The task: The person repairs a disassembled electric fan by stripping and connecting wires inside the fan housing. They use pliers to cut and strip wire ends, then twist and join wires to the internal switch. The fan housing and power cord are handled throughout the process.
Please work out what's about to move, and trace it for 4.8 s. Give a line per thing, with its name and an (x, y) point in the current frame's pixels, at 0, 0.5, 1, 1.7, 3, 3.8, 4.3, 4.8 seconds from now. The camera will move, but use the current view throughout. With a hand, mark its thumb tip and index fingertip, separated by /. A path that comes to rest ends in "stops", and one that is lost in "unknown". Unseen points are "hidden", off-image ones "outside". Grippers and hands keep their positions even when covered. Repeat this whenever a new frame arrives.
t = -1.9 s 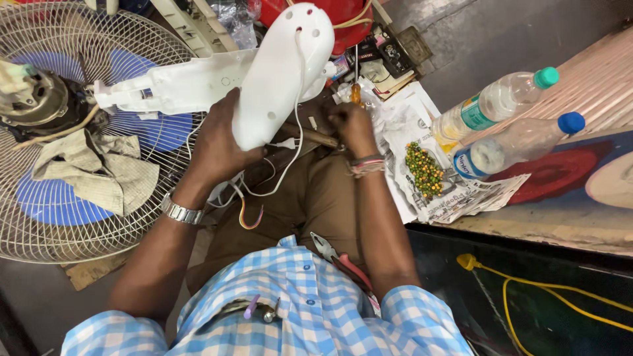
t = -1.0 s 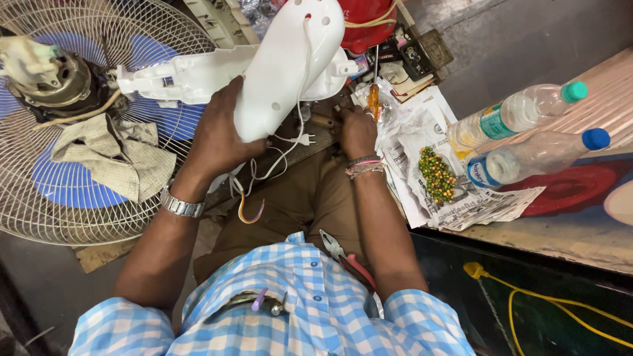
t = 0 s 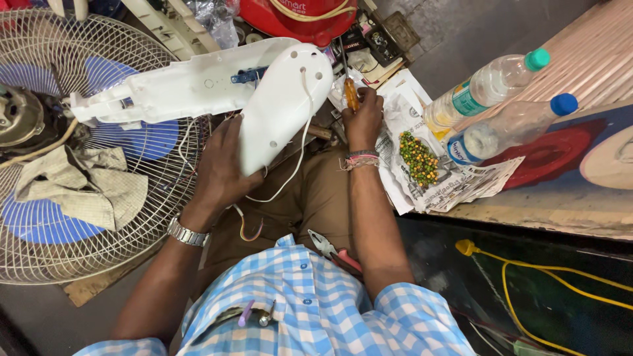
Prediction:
white plastic housing cover: (285, 107) (299, 121) (304, 134) (290, 147) (283, 157) (288, 157) stops
white fan housing with blue switch: (201, 86) (201, 86) (201, 86) (201, 86) (201, 86) (201, 86) (201, 86) (204, 105)
white power cord: (238, 212) (238, 212) (238, 212) (233, 145) (235, 178) stops
orange-handled screwdriver: (350, 89) (366, 82) (359, 89) (346, 121) stops
left hand: (261, 175)/(238, 115) (272, 183)/(256, 124) (289, 186)/(271, 137) (238, 183)/(230, 153) (93, 198)/(70, 168) unknown
right hand: (349, 108)/(362, 90) (372, 102)/(376, 94) (368, 101)/(369, 91) (285, 139)/(274, 130) (287, 141)/(281, 136) (435, 310)/(446, 292) outside unknown

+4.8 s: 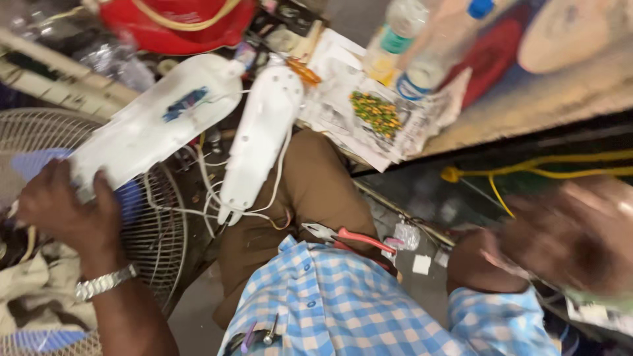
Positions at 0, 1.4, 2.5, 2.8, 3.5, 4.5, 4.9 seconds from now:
white plastic housing cover: (261, 138) (261, 138) (280, 130) (237, 92) (201, 101) (182, 98) (255, 106)
white fan housing with blue switch: (153, 124) (161, 96) (143, 102) stops
left hand: (98, 186)/(70, 174) (137, 152)/(74, 123) (286, 179)/(252, 143) (236, 166)/(189, 112) (194, 173)/(136, 112) (178, 170)/(115, 109) (251, 183)/(216, 141)

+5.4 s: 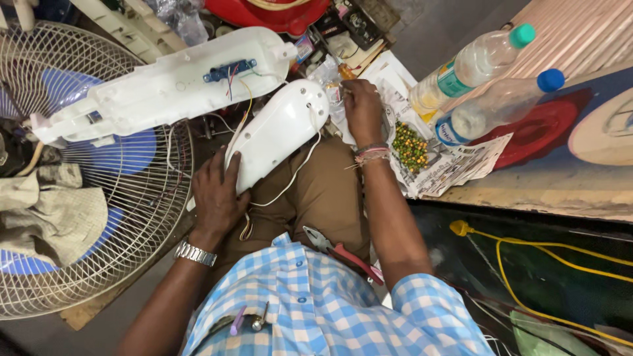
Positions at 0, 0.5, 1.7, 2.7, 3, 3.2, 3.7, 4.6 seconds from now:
white plastic housing cover: (275, 133) (280, 138) (250, 156) (258, 159) (258, 159) (259, 154) (255, 146) (273, 147)
white fan housing with blue switch: (170, 89) (170, 89) (170, 89) (167, 90) (163, 90) (163, 90) (156, 65) (157, 64)
white power cord: (232, 143) (232, 143) (232, 143) (232, 143) (232, 143) (232, 143) (232, 143) (238, 183)
left hand: (245, 194)/(236, 153) (252, 193)/(248, 156) outside (218, 77)/(203, 52) (236, 69)/(223, 34) (224, 71)/(220, 45) (202, 34)/(199, 31) (263, 125)/(260, 121)
right hand: (348, 93)/(345, 84) (344, 86)/(336, 79) (278, 114)/(268, 104) (279, 117)/(271, 105) (278, 116)/(270, 104) (279, 112)/(272, 100) (282, 111)/(274, 99) (299, 87)/(313, 79)

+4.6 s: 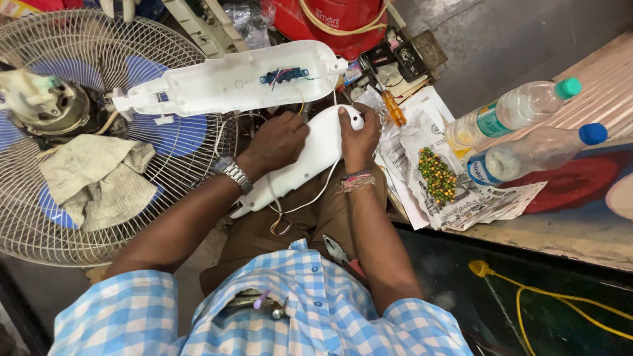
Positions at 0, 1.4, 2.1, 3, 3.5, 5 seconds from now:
white plastic housing cover: (307, 156) (296, 139) (299, 139) (299, 145) (290, 145) (228, 102)
white power cord: (270, 183) (265, 167) (257, 180) hidden hidden (261, 117)
left hand: (303, 134)/(301, 130) (315, 78)/(322, 63) (316, 94)/(311, 95) (305, 92)/(304, 95) (307, 80)/(310, 65) (260, 129)/(258, 117)
right hand: (342, 106)/(356, 101) (349, 96)/(355, 97) (349, 98)/(356, 95) (349, 101)/(356, 97) (344, 104)/(352, 99) (466, 156)/(463, 151)

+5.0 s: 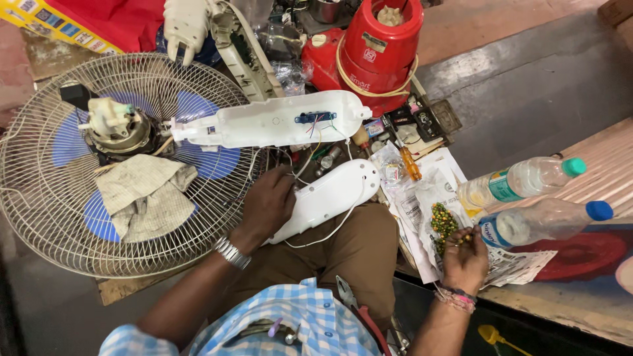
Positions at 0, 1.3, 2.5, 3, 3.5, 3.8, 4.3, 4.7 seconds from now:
white power cord: (294, 176) (278, 182) (302, 190) (304, 186) (311, 167) (301, 178) stops
short thin wire piece: hidden hidden (318, 151) (318, 164) (317, 176) (339, 160) (342, 140) (343, 126)
left hand: (293, 189)/(293, 179) (273, 203)/(269, 194) (305, 159)/(306, 149) (298, 177)/(302, 167) (310, 183)/(308, 174) (319, 145)/(315, 125) (316, 127)/(318, 123) (329, 128)/(327, 113)
right hand: (480, 232)/(477, 226) (302, 211)/(299, 205) (329, 156)/(322, 149) (326, 171)/(345, 148) (322, 185)/(319, 178) (344, 167)/(345, 162) (346, 145)/(349, 141) (346, 129)/(348, 125)

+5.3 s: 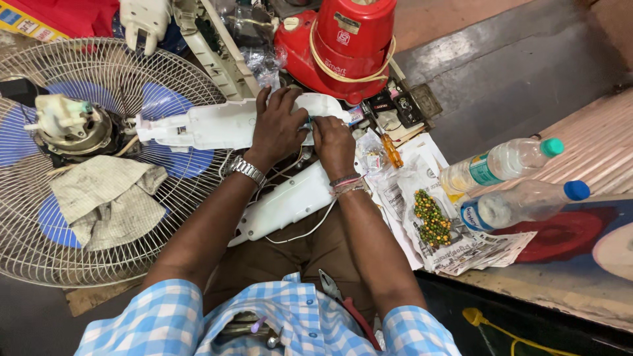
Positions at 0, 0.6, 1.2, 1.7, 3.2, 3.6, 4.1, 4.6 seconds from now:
left hand: (304, 130)/(300, 118) (302, 125)/(296, 124) (308, 130)/(309, 129) (308, 137)/(300, 142) (306, 135)/(303, 136) (307, 137)/(304, 134) (309, 136)/(308, 133) (304, 129)/(304, 125)
right hand: (314, 125)/(316, 119) (312, 125)/(312, 118) (324, 130)/(324, 123) (316, 132)/(317, 123) (317, 128)/(317, 122) (319, 130)/(319, 125) (322, 133)/(322, 128) (324, 134)/(324, 128)

